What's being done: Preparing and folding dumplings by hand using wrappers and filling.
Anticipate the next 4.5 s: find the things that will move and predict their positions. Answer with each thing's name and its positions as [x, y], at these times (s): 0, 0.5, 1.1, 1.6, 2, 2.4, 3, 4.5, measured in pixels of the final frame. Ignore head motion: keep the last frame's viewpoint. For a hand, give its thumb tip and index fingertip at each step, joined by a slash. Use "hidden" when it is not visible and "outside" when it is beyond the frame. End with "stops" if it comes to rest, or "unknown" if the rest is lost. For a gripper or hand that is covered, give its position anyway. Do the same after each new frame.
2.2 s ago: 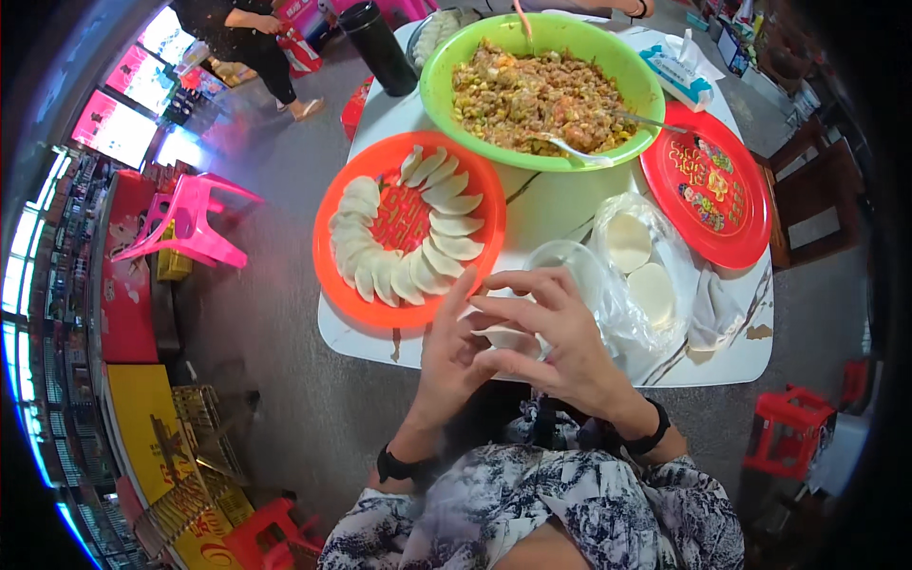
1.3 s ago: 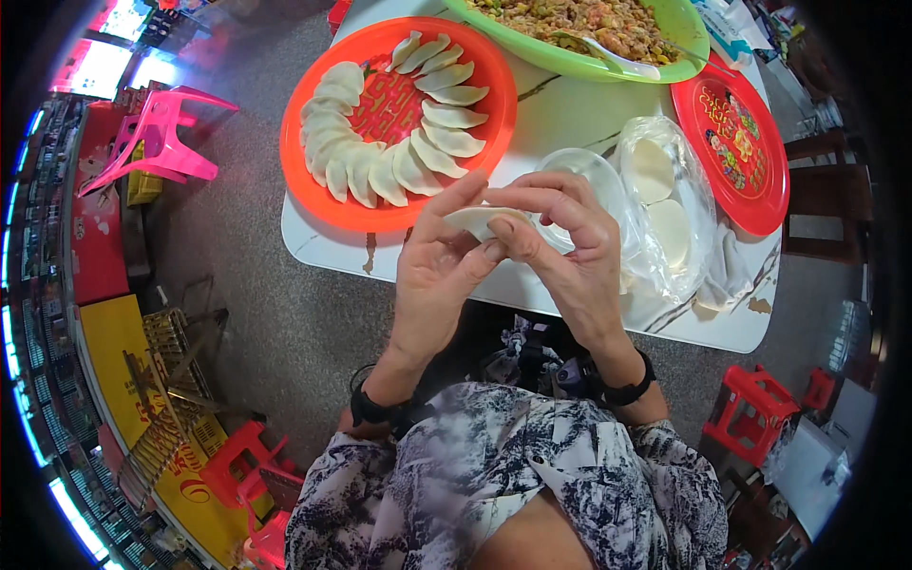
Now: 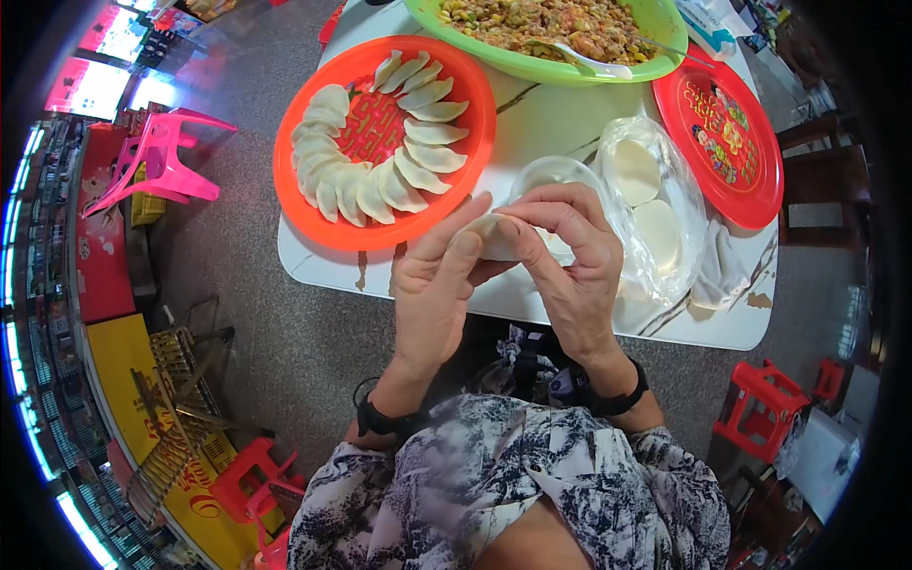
folded white dumpling: [492, 237] [490, 241] [506, 244] [507, 259] [517, 265] [509, 272] [527, 278] [528, 279]
left hand: [469, 233]/[482, 195] [465, 235]/[483, 200] [489, 231]/[498, 193] [494, 253]/[488, 192] [497, 262]/[510, 222] [517, 278]/[522, 234] [535, 310]/[509, 202] [543, 310]/[503, 171]
right hand: [511, 226]/[510, 211] [506, 251]/[513, 211] [523, 239]/[523, 217] [533, 258]/[519, 229] [537, 267]/[538, 236] [538, 282]/[550, 245] [521, 292]/[530, 201] [532, 291]/[518, 241]

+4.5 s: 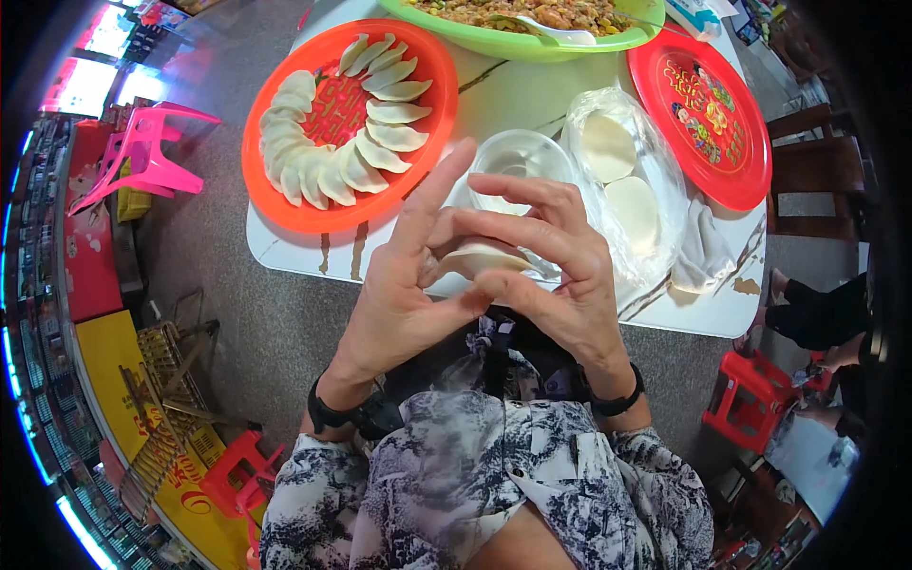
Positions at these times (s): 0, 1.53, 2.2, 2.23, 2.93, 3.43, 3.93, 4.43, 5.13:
folded white dumpling: [482, 259] [474, 224] [486, 218] [485, 220] [468, 227] [434, 211] [419, 212] [410, 209] [321, 161]
left hand: [500, 293]/[455, 146] [495, 248]/[479, 177] [473, 224]/[481, 179] [468, 223]/[481, 180] [442, 218]/[470, 185] [409, 216]/[423, 176] [401, 217]/[406, 181] [410, 226]/[395, 164] [304, 158]/[324, 137]
right hand: [486, 273]/[469, 219] [497, 227]/[491, 202] [499, 231]/[502, 189] [497, 231]/[497, 190] [468, 230]/[466, 181] [433, 231]/[430, 170] [431, 253]/[449, 166] [455, 228]/[449, 177] [342, 195]/[338, 158]

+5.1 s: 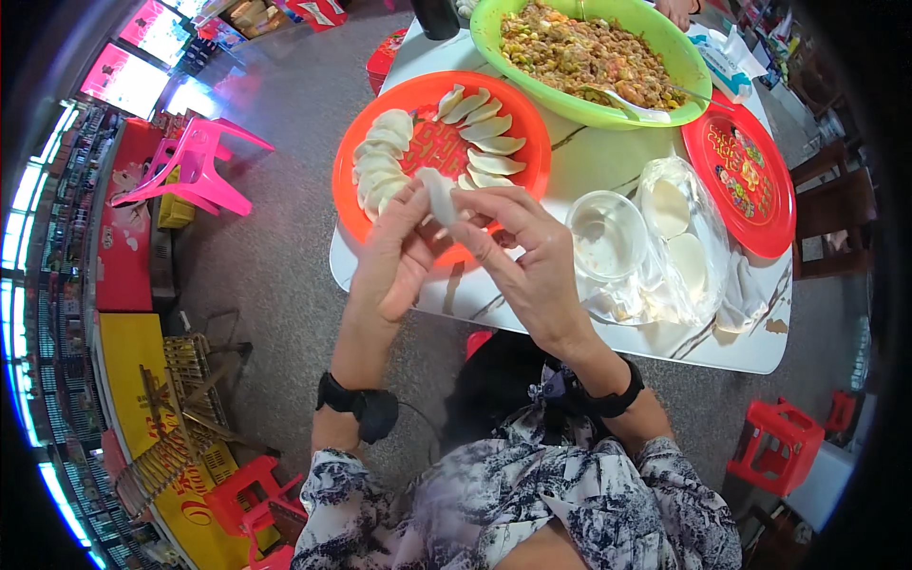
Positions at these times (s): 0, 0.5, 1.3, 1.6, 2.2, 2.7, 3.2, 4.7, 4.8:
folded white dumpling: [439, 197] [400, 111] [411, 112] [415, 113] [416, 112] [419, 111] hidden [441, 102] [441, 102]
left hand: [418, 192]/[431, 176] [418, 106]/[413, 105] [423, 111]/[412, 103] [421, 109]/[417, 98] [428, 95]/[411, 90] [428, 95]/[412, 99] [420, 94]/[405, 97] [610, 364]/[627, 339] [602, 355]/[615, 333]
right hand: [467, 229]/[464, 197] [526, 302]/[511, 274] [570, 305]/[559, 274] [575, 306]/[564, 271] [577, 306]/[565, 274] [574, 312]/[563, 281] [575, 314]/[567, 285] [685, 255]/[695, 233] [689, 254]/[694, 235]

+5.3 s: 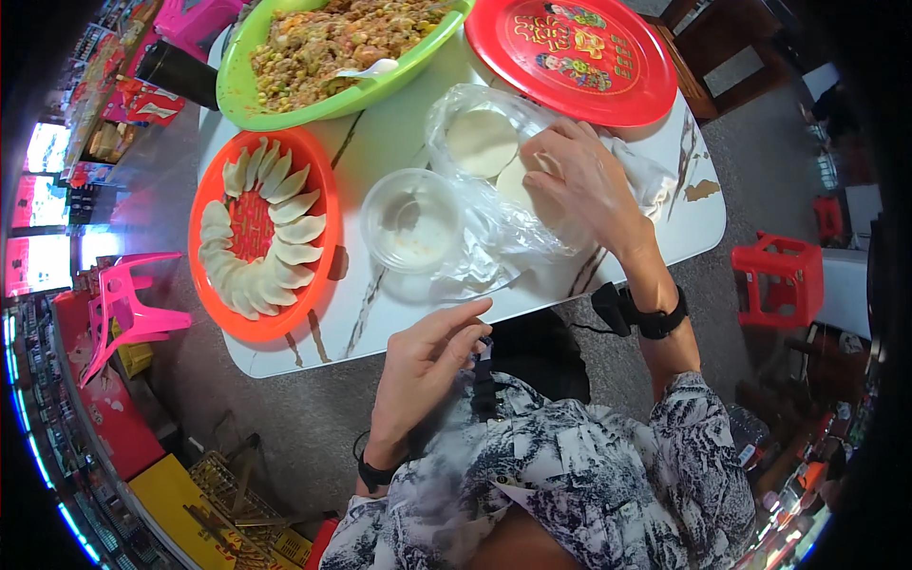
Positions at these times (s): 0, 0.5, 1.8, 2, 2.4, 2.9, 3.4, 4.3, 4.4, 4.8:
round dumpling wrapper: [522, 184] [516, 185] [477, 134] [467, 142] [466, 189] [441, 223] [324, 298] [332, 211] [331, 211] [323, 228]
white plastic spoon: [366, 71] [366, 71] [366, 71] [366, 71] [366, 71] [366, 71] [366, 71] [335, 89] [335, 90] [369, 38]
left hand: [475, 331]/[483, 300] [509, 324]/[519, 288] [466, 202]/[464, 168] [467, 192]/[469, 167] [425, 202]/[438, 179] [395, 245]/[402, 199] [387, 293]/[392, 215] [321, 223]/[346, 196] [320, 225]/[344, 198] [311, 240]/[334, 211]
right hand: [537, 175]/[535, 152] [522, 163]/[529, 142] [496, 160]/[497, 149] [493, 199]/[496, 177] [524, 223]/[521, 194] [467, 215]/[449, 190] [394, 289]/[376, 265] [354, 64]/[372, 74] [354, 60]/[371, 70] [381, 3]/[410, 14]

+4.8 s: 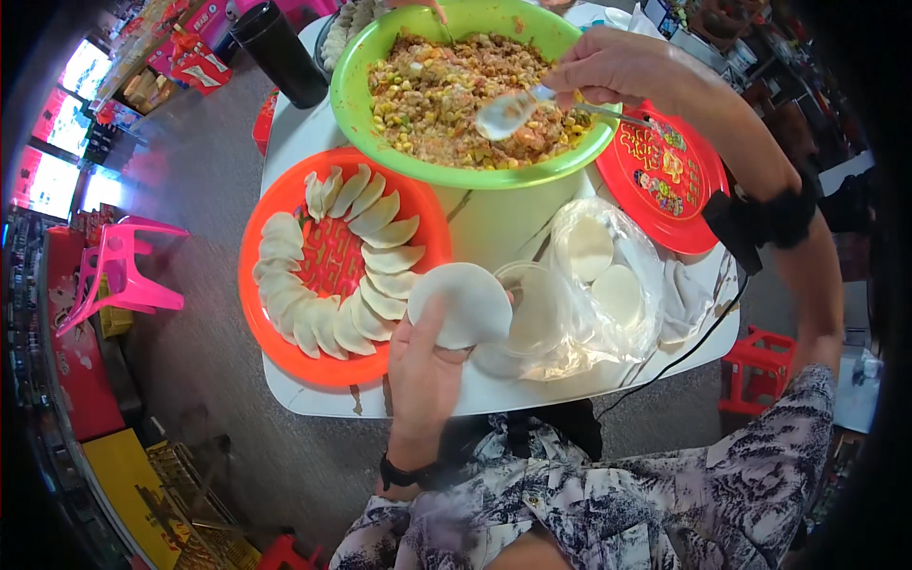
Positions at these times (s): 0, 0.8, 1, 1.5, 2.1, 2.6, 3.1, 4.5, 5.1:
round dumpling wrapper: [459, 305] [456, 295] [457, 298] [450, 296] [451, 289] [448, 273] [454, 246] [473, 297] [474, 298]
white plastic spoon: [513, 110] [468, 125] [470, 128] [454, 108] [480, 143] [491, 148] [507, 123] [521, 304] [517, 316]
left hand: [420, 303]/[443, 277] [427, 293]/[446, 269] [428, 297]/[443, 271] [424, 296]/[445, 269] [420, 287]/[442, 264] [421, 270]/[447, 241] [411, 242]/[449, 214] [418, 289]/[462, 256] [418, 293]/[463, 255]
right hand: [537, 81]/[554, 101] [514, 140]/[516, 140] [521, 146]/[520, 145] [508, 131]/[505, 129] [545, 152]/[541, 150] [544, 156]/[555, 169] [559, 120]/[546, 137] [589, 344]/[589, 323] [582, 346]/[579, 325]

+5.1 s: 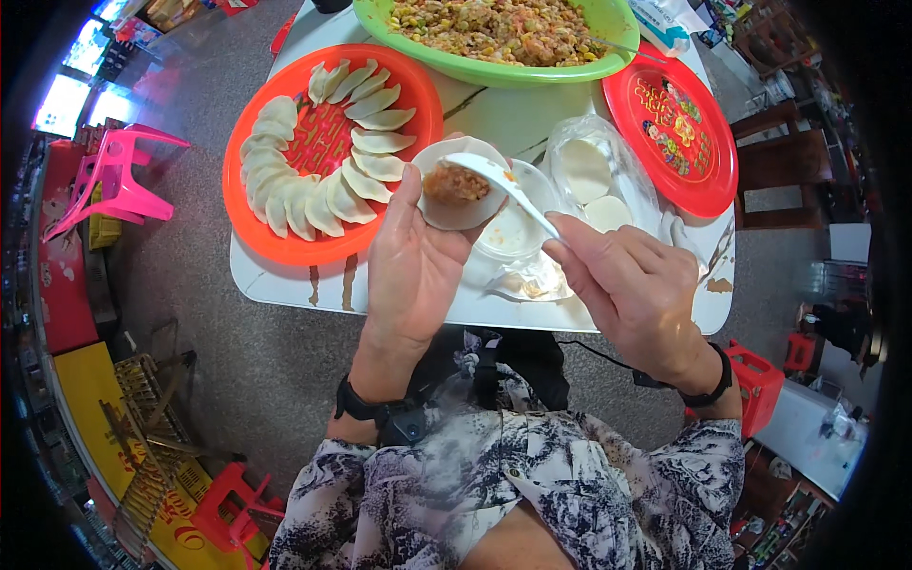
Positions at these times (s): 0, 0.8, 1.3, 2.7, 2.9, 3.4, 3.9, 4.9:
round dumpling wrapper: [460, 184] [453, 196] [464, 201] [434, 182] [439, 178] [442, 166] [444, 154] [445, 133]
white plastic spoon: [502, 181] [512, 207] [503, 174] [517, 37] [505, 43] [497, 48] [484, 49] [472, 46]
left hand: [402, 165]/[457, 140] [398, 169]/[456, 155] [404, 165]/[465, 155] [367, 159]/[435, 132] [372, 157]/[440, 131] unknown
right hand: [569, 248]/[569, 216] [600, 249]/[595, 211] [576, 215]/[581, 199] [563, 50]/[572, 47] [541, 54]/[553, 54] [552, 64]/[548, 64] [526, 44]/[532, 63] [518, 48]/[525, 58]

